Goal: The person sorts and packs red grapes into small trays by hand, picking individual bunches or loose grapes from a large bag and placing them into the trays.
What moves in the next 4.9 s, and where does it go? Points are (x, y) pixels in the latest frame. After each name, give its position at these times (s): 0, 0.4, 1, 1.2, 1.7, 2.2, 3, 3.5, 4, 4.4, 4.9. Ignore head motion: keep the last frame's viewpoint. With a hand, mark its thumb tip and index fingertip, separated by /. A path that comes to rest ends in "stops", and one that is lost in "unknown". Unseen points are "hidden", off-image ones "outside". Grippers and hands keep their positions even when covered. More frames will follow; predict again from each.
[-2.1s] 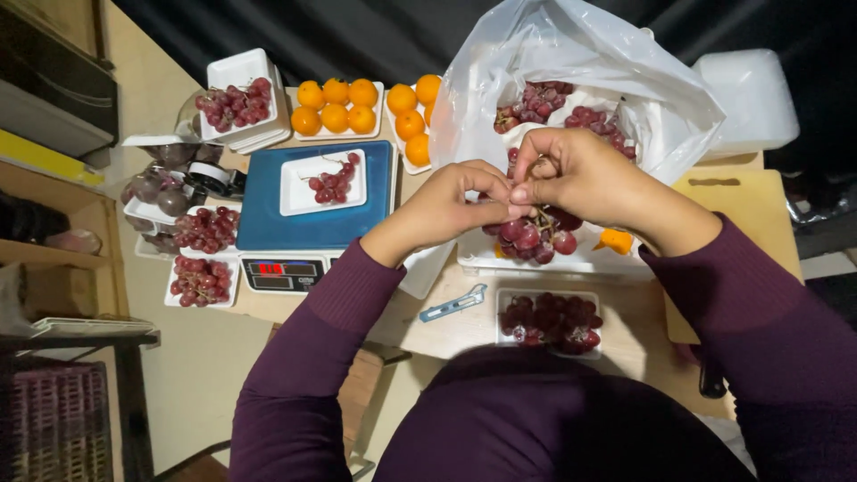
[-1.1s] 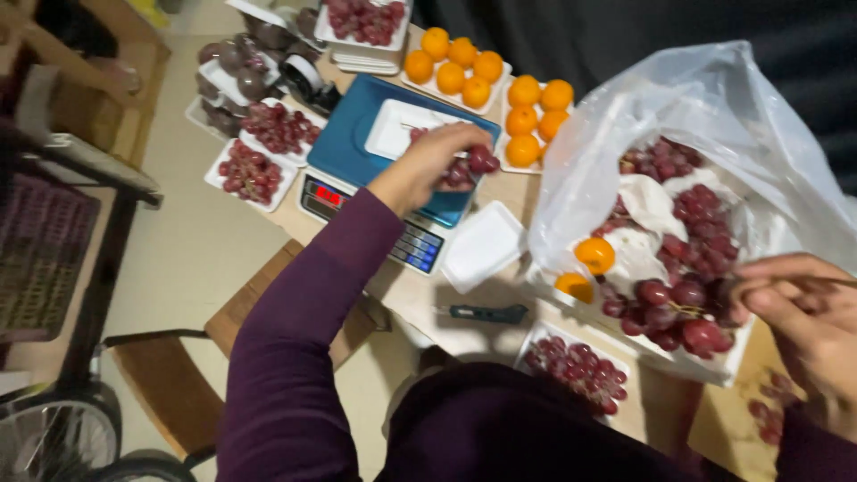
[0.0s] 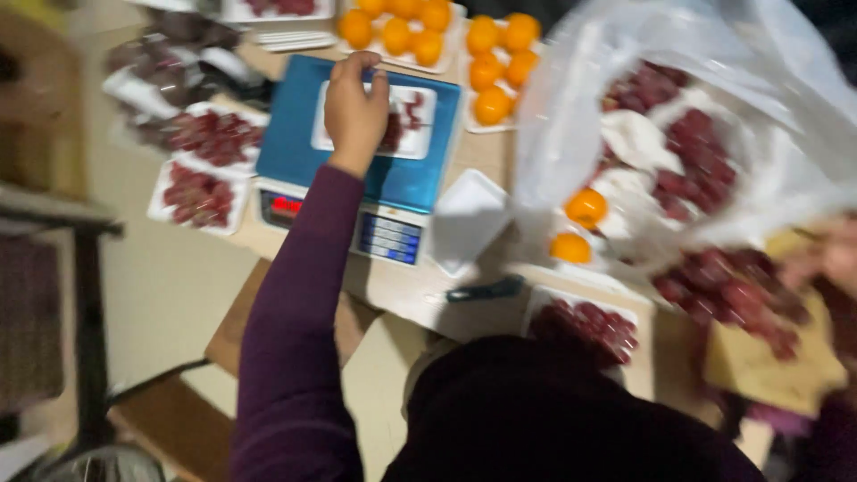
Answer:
large bunch of red grapes: (730, 295) (704, 230) (694, 204) (675, 206) (647, 220) (674, 259) (641, 266) (644, 282) (634, 278) (641, 282) (655, 280)
left hand: (379, 79)/(378, 64) (605, 174)/(669, 196) (612, 181)/(664, 143) (605, 160)/(653, 173) (596, 163)/(647, 183) (667, 245)/(678, 228) (652, 196)/(659, 213) (672, 216)/(677, 229) (636, 208)/(635, 224) (639, 205)/(634, 233) (658, 214)/(652, 239)
right hand: (820, 244)/(816, 223) outside outside (823, 171)/(813, 153) (733, 224)/(750, 160) (713, 238)/(710, 175) (665, 291)/(684, 222) (740, 231)/(708, 225) (670, 292)/(691, 260) (697, 290)/(708, 258) (783, 281)/(729, 241)

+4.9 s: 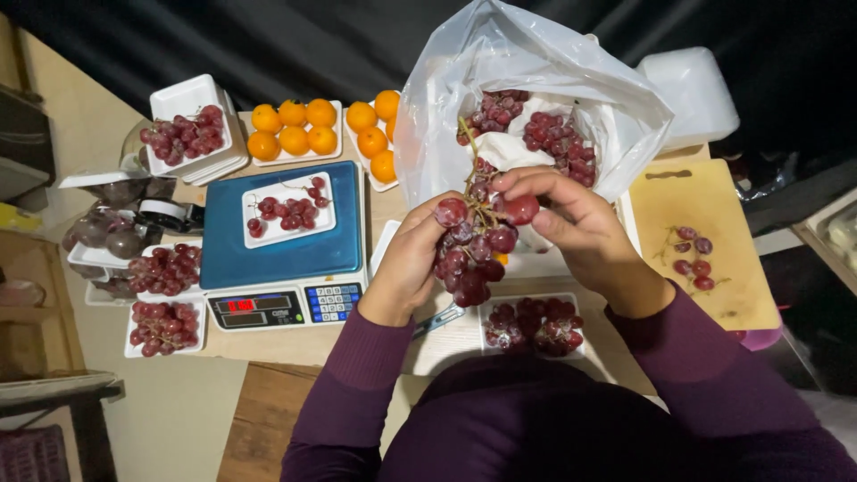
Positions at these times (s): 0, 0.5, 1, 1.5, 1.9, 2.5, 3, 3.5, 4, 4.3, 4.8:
large bunch of red grapes: (475, 246) (480, 252) (479, 253) (477, 264) (475, 273) (467, 292) (443, 283) (371, 306) (305, 401) (274, 468) (255, 463)
small sprig of red grapes: hidden hidden hidden hidden hidden hidden (516, 245) (509, 221) (376, 186) (308, 182) (302, 200)
left hand: (461, 198)/(470, 217) (476, 198)/(477, 224) (481, 210)/(485, 229) (485, 232)/(477, 252) (486, 234)/(478, 256) (488, 249)/(475, 271) (441, 234)/(427, 263) (348, 268)/(344, 298) (275, 376)/(286, 402) (247, 450)/(253, 481) (233, 450)/(240, 476)
right hand: (538, 213)/(508, 199) (547, 180)/(524, 189) (536, 202)/(511, 163) (499, 248)/(486, 237) (494, 248)/(493, 246) (502, 243)/(501, 256) (497, 223)/(492, 231) (502, 187)/(493, 198) (363, 165)/(357, 174) (306, 154)/(299, 158) (296, 164)/(276, 160)

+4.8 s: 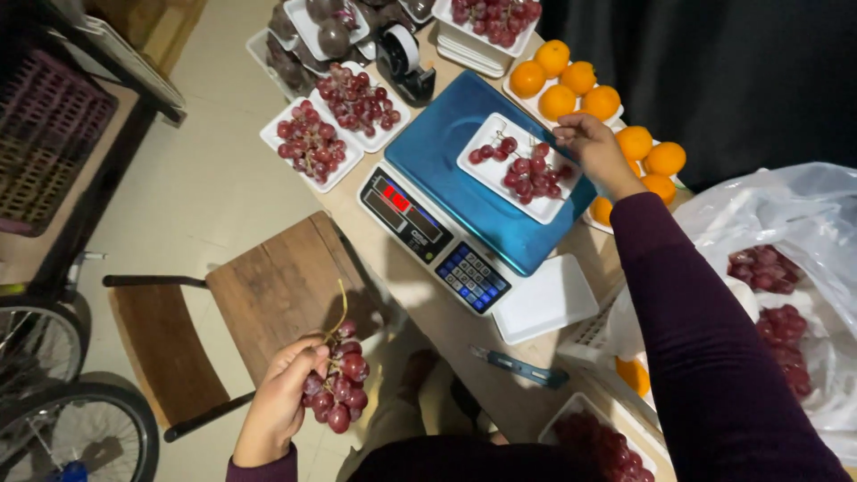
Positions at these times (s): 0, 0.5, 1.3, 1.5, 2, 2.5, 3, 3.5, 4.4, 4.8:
large bunch of red grapes: (337, 379) (404, 349) (691, 437) (711, 444) (727, 446) (733, 454) (761, 468) (735, 438) (754, 459) (747, 463)
left hand: (328, 348)/(318, 377) (383, 308)/(382, 337) (700, 350)/(686, 385) (724, 371)/(704, 402) (723, 364)/(702, 393) (754, 390)/(728, 422) (786, 412)/(761, 450) (772, 394)/(749, 429) (795, 443)/(761, 462) (789, 446)/(762, 465)
right hand: (569, 145)/(556, 124) (556, 178)/(545, 161) (838, 401)/(776, 371) outside/(801, 388) outside/(848, 417) outside/(834, 399) outside (805, 442)/(771, 417) (797, 462)/(803, 437) (769, 457)/(791, 434)

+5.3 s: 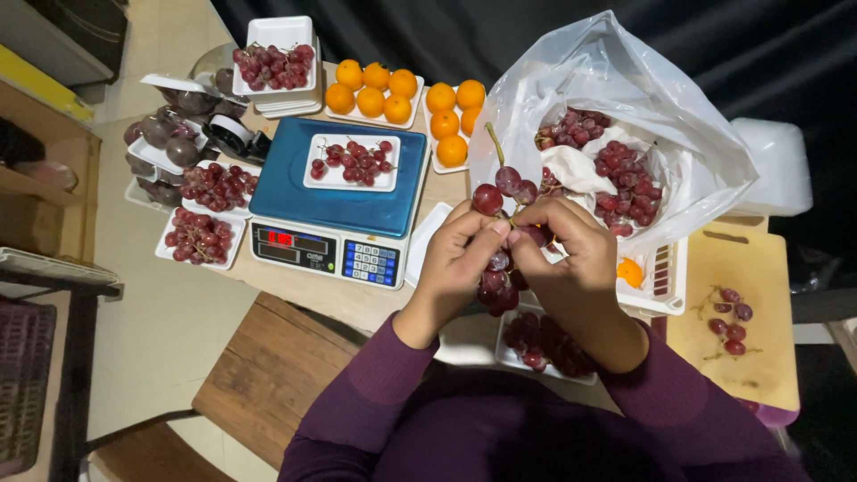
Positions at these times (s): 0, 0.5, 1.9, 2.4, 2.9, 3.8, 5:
large bunch of red grapes: (503, 246) (508, 254) (485, 259) (482, 274) (487, 316) (436, 319) (315, 332)
small sprig of red grapes: hidden hidden hidden hidden hidden (524, 173) (354, 166)
left hand: (503, 223)/(506, 245) (510, 233)/(508, 255) (485, 227)/(481, 246) (486, 235)/(486, 254) (516, 286)/(507, 300) (437, 295)/(426, 312) (298, 311)/(321, 285)
right hand: (513, 227)/(514, 225) (524, 232)/(526, 236) (510, 214)/(498, 211) (502, 233)/(510, 230) (519, 290)/(527, 281) (509, 156)/(516, 167) (350, 131)/(343, 104)

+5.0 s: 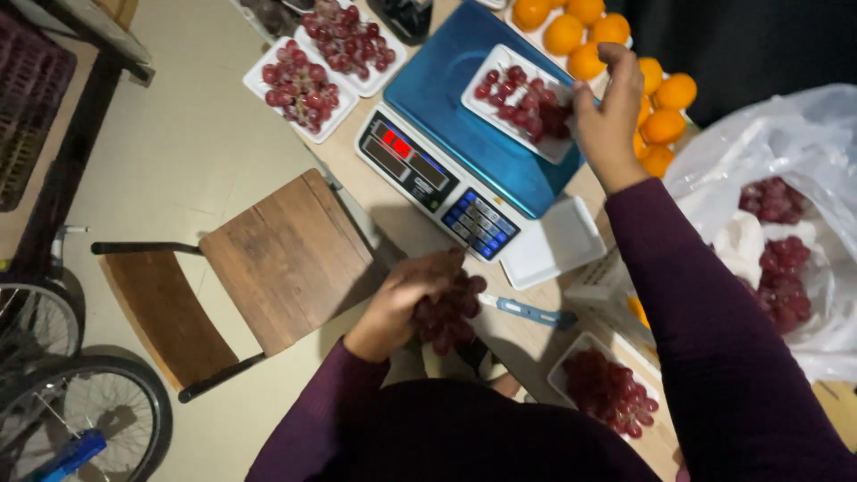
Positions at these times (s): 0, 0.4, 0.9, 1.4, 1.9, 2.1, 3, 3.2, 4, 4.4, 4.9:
large bunch of red grapes: (449, 309) (613, 318) (781, 405) (768, 387) (768, 401) (779, 409) (769, 406) (768, 408) (780, 373) (770, 374) (749, 359)
left hand: (448, 282)/(467, 254) (614, 291)/(602, 301) (793, 333)/(761, 344) (733, 299)/(708, 310) (742, 310)/(714, 322) (766, 315)/(737, 330) (791, 324)/(779, 344) (800, 337)/(788, 357) (783, 309)/(768, 327) (764, 289)/(755, 312) (734, 260)/(731, 285)
right hand: (581, 86)/(600, 50) (691, 268)/(643, 242) outside outside outside outside outside outside/(844, 340) outside/(856, 348) (845, 419)/outside (820, 408)/(828, 370)

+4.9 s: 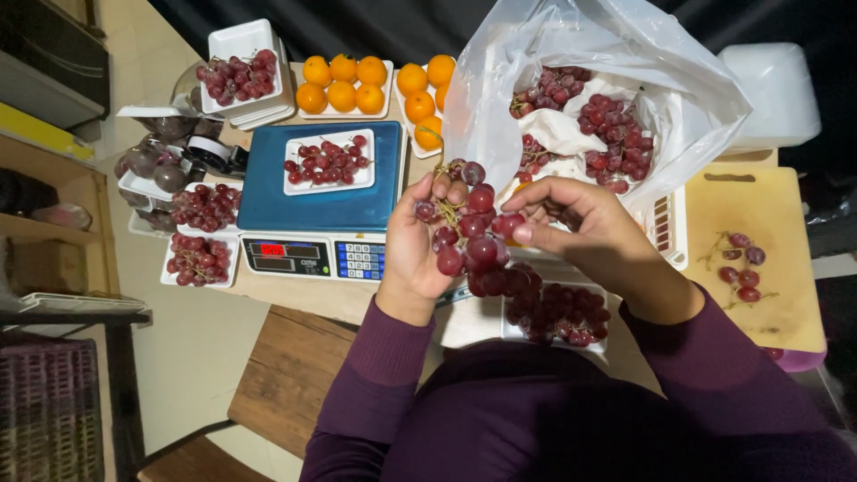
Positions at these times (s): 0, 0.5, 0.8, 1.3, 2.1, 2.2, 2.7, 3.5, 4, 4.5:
large bunch of red grapes: (475, 233) (473, 234) (480, 220) (478, 217) (484, 222) (483, 223) (493, 227) (486, 222) (481, 223) (481, 228)
left hand: (428, 176)/(438, 193) (435, 179)/(441, 194) (427, 173)/(447, 179) (459, 199)/(450, 178) (460, 200)/(445, 173) (459, 201)/(445, 174) (469, 204)/(460, 180) (454, 204)/(452, 181) (458, 204)/(444, 179) (478, 207)/(464, 179)
right hand: (516, 235)/(510, 204) (482, 242)/(458, 215) (502, 169)/(489, 145) (506, 165)/(489, 146) (481, 234)/(475, 174) (480, 221)/(472, 184) (500, 171)/(486, 166) (534, 158)/(513, 148) (493, 208)/(491, 203) (492, 207)/(507, 205)

